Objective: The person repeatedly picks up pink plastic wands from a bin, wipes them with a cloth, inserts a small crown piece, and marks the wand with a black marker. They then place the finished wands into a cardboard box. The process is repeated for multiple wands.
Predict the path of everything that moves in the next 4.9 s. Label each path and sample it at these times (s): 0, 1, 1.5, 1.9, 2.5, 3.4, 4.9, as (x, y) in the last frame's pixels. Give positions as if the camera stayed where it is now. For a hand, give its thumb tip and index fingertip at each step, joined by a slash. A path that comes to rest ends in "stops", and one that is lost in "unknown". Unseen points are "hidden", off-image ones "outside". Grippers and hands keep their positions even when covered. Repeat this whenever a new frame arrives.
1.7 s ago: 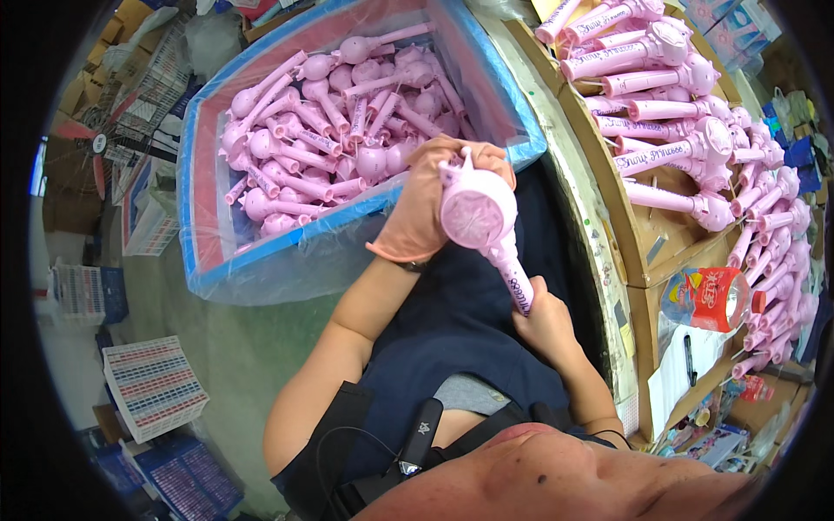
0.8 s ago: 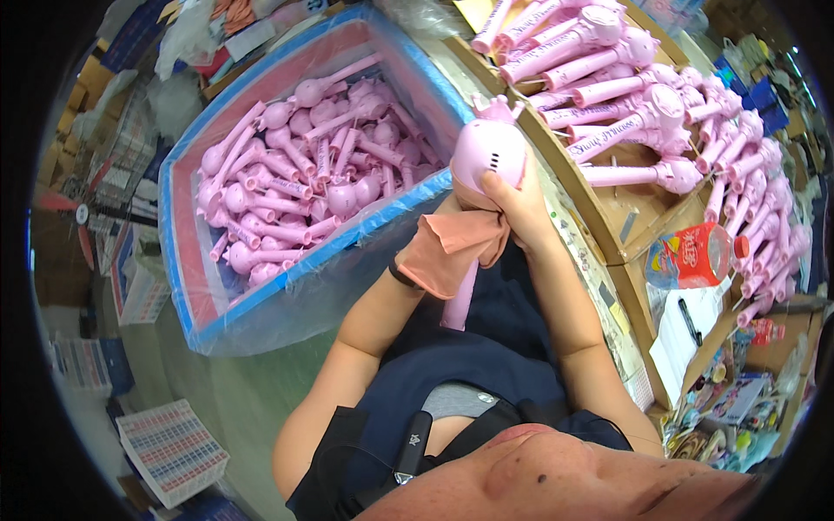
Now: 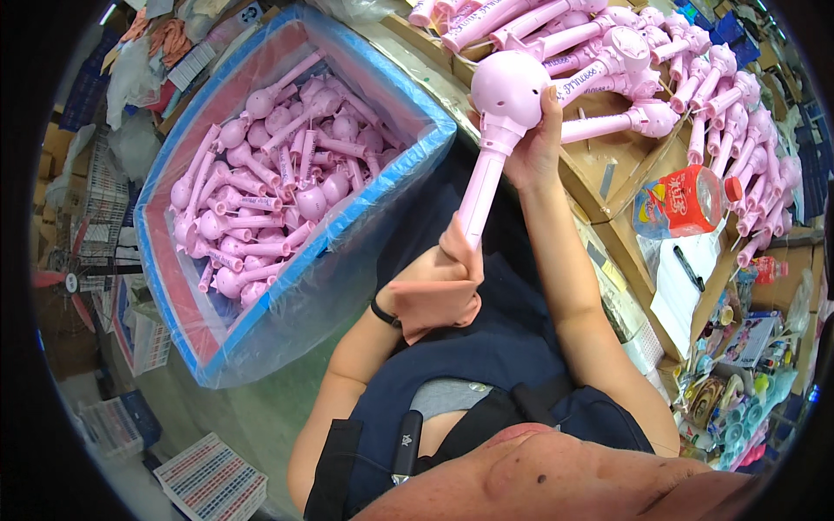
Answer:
pink plastic wand: (499, 137) (484, 216) (498, 229) (534, 230) (526, 236) (537, 232) (489, 225)
peach cloth: (440, 297) (435, 251) (458, 242) (498, 236) (489, 246) (499, 242) (489, 239)
left hand: (462, 250)/(487, 241) (444, 201)/(447, 201) (500, 273)/(538, 243) (550, 222)/(555, 205) (526, 223)/(531, 197) (537, 222)/(547, 207) (505, 193)/(507, 185)
right hand: (560, 89)/(507, 71) (534, 169)/(498, 139) (591, 280)/(604, 262) (597, 288)/(604, 278) (589, 224)/(602, 214) (588, 224)/(596, 215) (654, 252)/(654, 246)

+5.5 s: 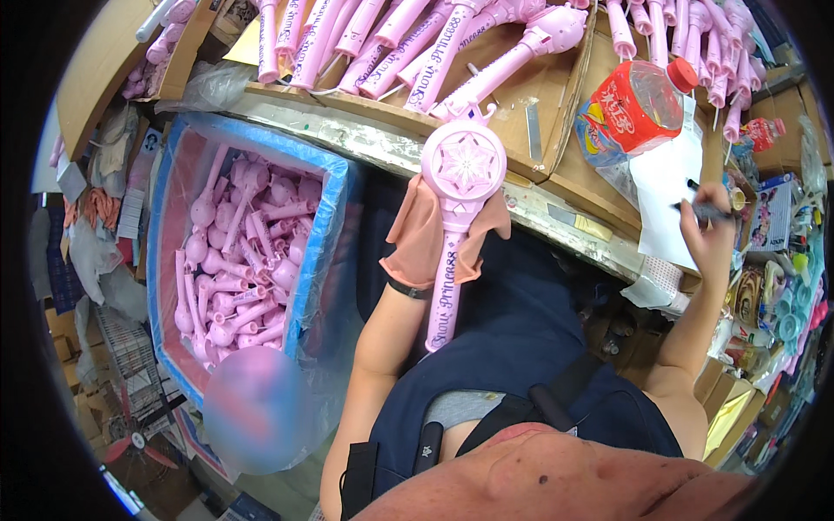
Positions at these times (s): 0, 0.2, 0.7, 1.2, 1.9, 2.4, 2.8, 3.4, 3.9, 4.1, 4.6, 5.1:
pink plastic wand: (457, 215) (470, 206) (485, 174) (483, 176) (482, 168) (481, 166) (480, 164) (451, 212) (390, 191) (337, 201) (468, 189) (480, 200)
peach cloth: (427, 237) (435, 229) (452, 216) (451, 221) (451, 213) (450, 212) (450, 210) (407, 232) (411, 271) (371, 268) (441, 255) (449, 264)
black marker: (705, 211) (647, 216) (567, 142) (547, 138) (546, 136) (545, 134) (545, 135) (544, 95) (565, 142) (516, 252) (575, 258) (573, 271)
left hand: (484, 217)/(486, 180) (498, 214)/(509, 178) (527, 175)/(508, 138) (525, 191)/(502, 141) (519, 178)/(504, 141) (518, 176)/(501, 138) (527, 170)/(506, 125) (430, 176)/(460, 165) (362, 199)/(391, 163) (330, 202)/(372, 171) (472, 253)/(464, 163) (494, 302)/(475, 200)
right hand: (684, 211)/(694, 206) (628, 216)/(636, 195) (537, 120)/(568, 117) (513, 127)/(555, 112) (513, 126)/(553, 112) (514, 125)/(554, 111) (514, 127)/(554, 113) (509, 77)/(488, 60) (577, 118)/(550, 116) (514, 267)/(509, 225) (608, 308)/(578, 250) (545, 270)/(571, 255)

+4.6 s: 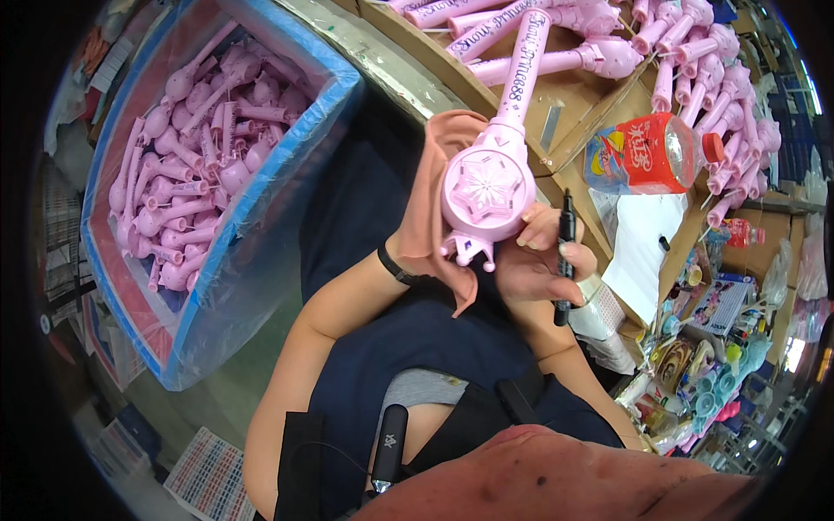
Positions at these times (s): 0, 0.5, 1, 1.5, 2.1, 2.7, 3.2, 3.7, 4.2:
pink plastic wand: (502, 143) (499, 169) (502, 182) (502, 183) (502, 186) (501, 178) (466, 180) outside (596, 33)
peach cloth: (433, 202) (432, 216) (438, 216) (437, 218) (437, 218) (430, 219) (388, 205) (289, 197) (308, 189)
black marker: (564, 257) (552, 263) (542, 270) (539, 272) (540, 274) (583, 278) (645, 230) (658, 239) (658, 239)
left hand: (475, 209)/(489, 123) (466, 272)/(482, 163) (484, 206)/(488, 170) (481, 190)/(484, 167) (477, 195)/(478, 167) (477, 208)/(476, 169) (412, 199)/(431, 167) (257, 177)/(306, 140) (274, 171)/(306, 145)
right hand: (574, 317)/(570, 250) (526, 258)/(553, 254) (506, 259)/(539, 259) (501, 260)/(537, 257) (495, 265)/(536, 257) (600, 297)/(614, 284) (633, 221)/(643, 202) (514, 50)/(536, 50) (571, 67)/(630, 55)

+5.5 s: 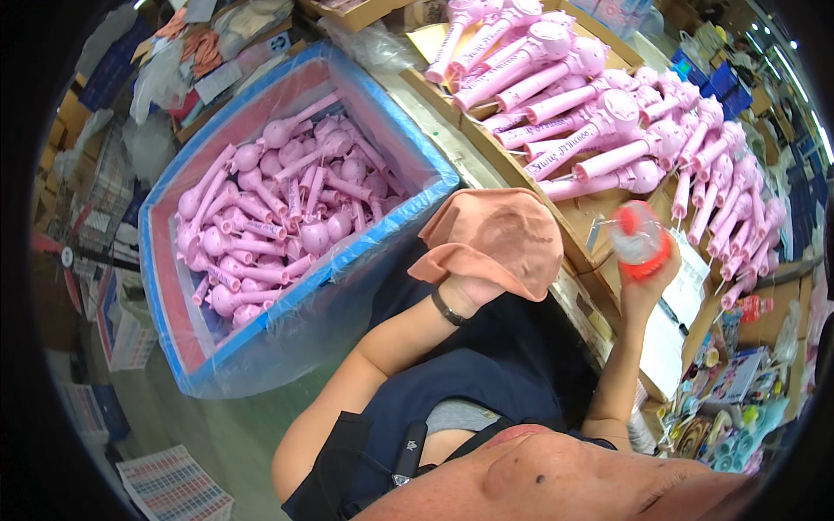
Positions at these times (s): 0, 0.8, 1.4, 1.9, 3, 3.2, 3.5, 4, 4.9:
peach cloth: (495, 241) (283, 220) (188, 269) (188, 268) (325, 232) (342, 228) (356, 264) (369, 223) (400, 246)
plastic bottle with red label: (640, 242) (663, 255) stops
pink plastic wand: hidden hidden (261, 334) (250, 292) (407, 253) (391, 285) (392, 223) (385, 249) (446, 294)
left hand: (498, 219)/(527, 212) (256, 198)/(258, 194) (163, 256)/(170, 242) (166, 254)/(170, 248) (378, 221)/(380, 201) (337, 218)/(352, 192) (393, 216)/(369, 187) (339, 191)/(361, 175) (409, 223)/(417, 217)
right hand: (627, 251)/(666, 234) (286, 293)/(270, 277) (268, 316)/(271, 304) (287, 250)/(305, 258) (454, 301)/(460, 285) (444, 354)/(441, 328) (432, 293)/(446, 282) (403, 335)/(416, 321) (489, 357)/(504, 336)

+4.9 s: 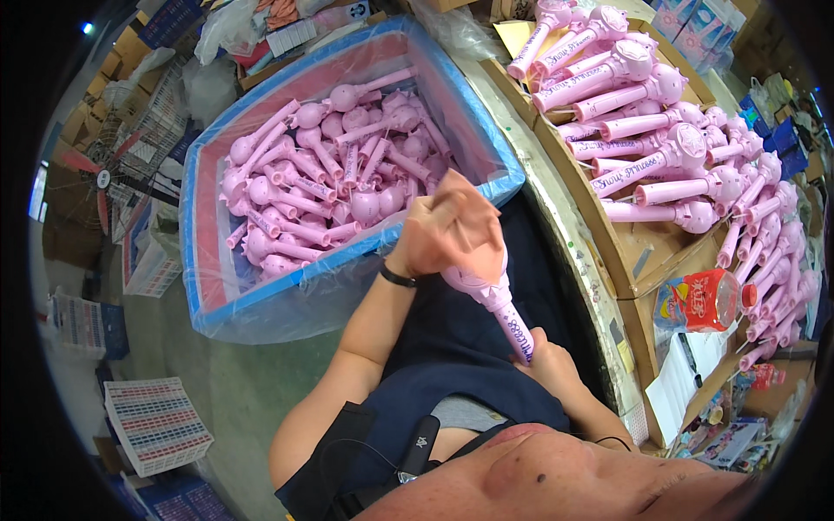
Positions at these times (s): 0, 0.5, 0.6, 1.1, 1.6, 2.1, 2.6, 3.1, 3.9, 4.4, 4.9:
peach cloth: (456, 232) (431, 219) (432, 225) (442, 236) (460, 260) (475, 272) (500, 294) (505, 317) (518, 326) (518, 286) (500, 230)
pink plastic wand: (490, 289) (495, 284) (495, 285) (512, 274) (502, 243) (476, 219) (518, 230) (581, 198) (604, 213) (597, 213) (505, 300)
left hand: (471, 211)/(479, 207) (462, 198)/(474, 208) (463, 198)/(474, 207) (505, 251)/(500, 223) (507, 231)/(505, 211) (494, 230)/(507, 205) (528, 264)/(539, 238) (543, 289)/(553, 263) (522, 278)/(551, 287) (514, 233)/(546, 260) (483, 216)/(502, 217)
right hand: (513, 361)/(532, 344) (521, 358)/(542, 342) (521, 358)/(542, 342) (539, 329)/(550, 314) (485, 332)/(493, 314) (489, 302)/(486, 268) (597, 154)/(574, 135) (609, 159)/(572, 145) (654, 201)/(594, 155) (620, 187)/(581, 189) (510, 284)/(492, 308)

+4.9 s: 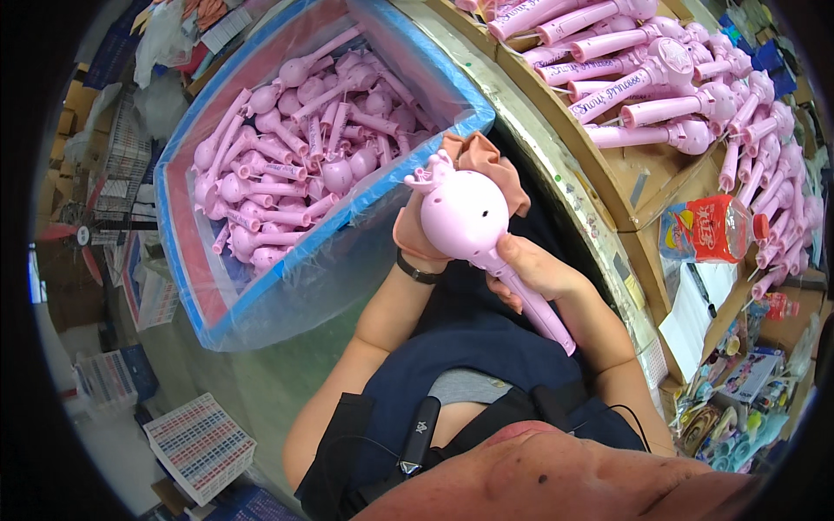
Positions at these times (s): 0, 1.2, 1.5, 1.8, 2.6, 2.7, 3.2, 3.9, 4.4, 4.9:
peach cloth: (476, 176) (450, 206) (409, 196) (384, 163) (272, 187) (257, 211) (232, 222) (233, 223) (257, 211) (378, 165)
pink plastic wand: (493, 254) (514, 250) (490, 212) (439, 141) outside (626, 8) (630, 48) stops
pink plastic wand: hidden hidden hidden hidden hidden hidden (324, 220) (307, 232) (365, 178) (426, 248)
left hand: (454, 164)/(477, 161) (498, 227)/(503, 190) (423, 153)/(439, 127) (404, 126)/(396, 108) (245, 171)/(270, 147) (229, 196)/(250, 171) (202, 212)/(221, 186) (205, 215)/(222, 186) (225, 184)/(247, 159) (375, 170)/(369, 140)
right hand: (496, 235)/(482, 262) (485, 266)/(481, 227) (483, 197)/(470, 225) (467, 111)/(424, 135) (561, 43)/(573, 34) (584, 22)/(604, 25) (446, 75)/(437, 60) (332, 202)/(351, 205) (443, 273)/(423, 220) (491, 322)/(480, 297)

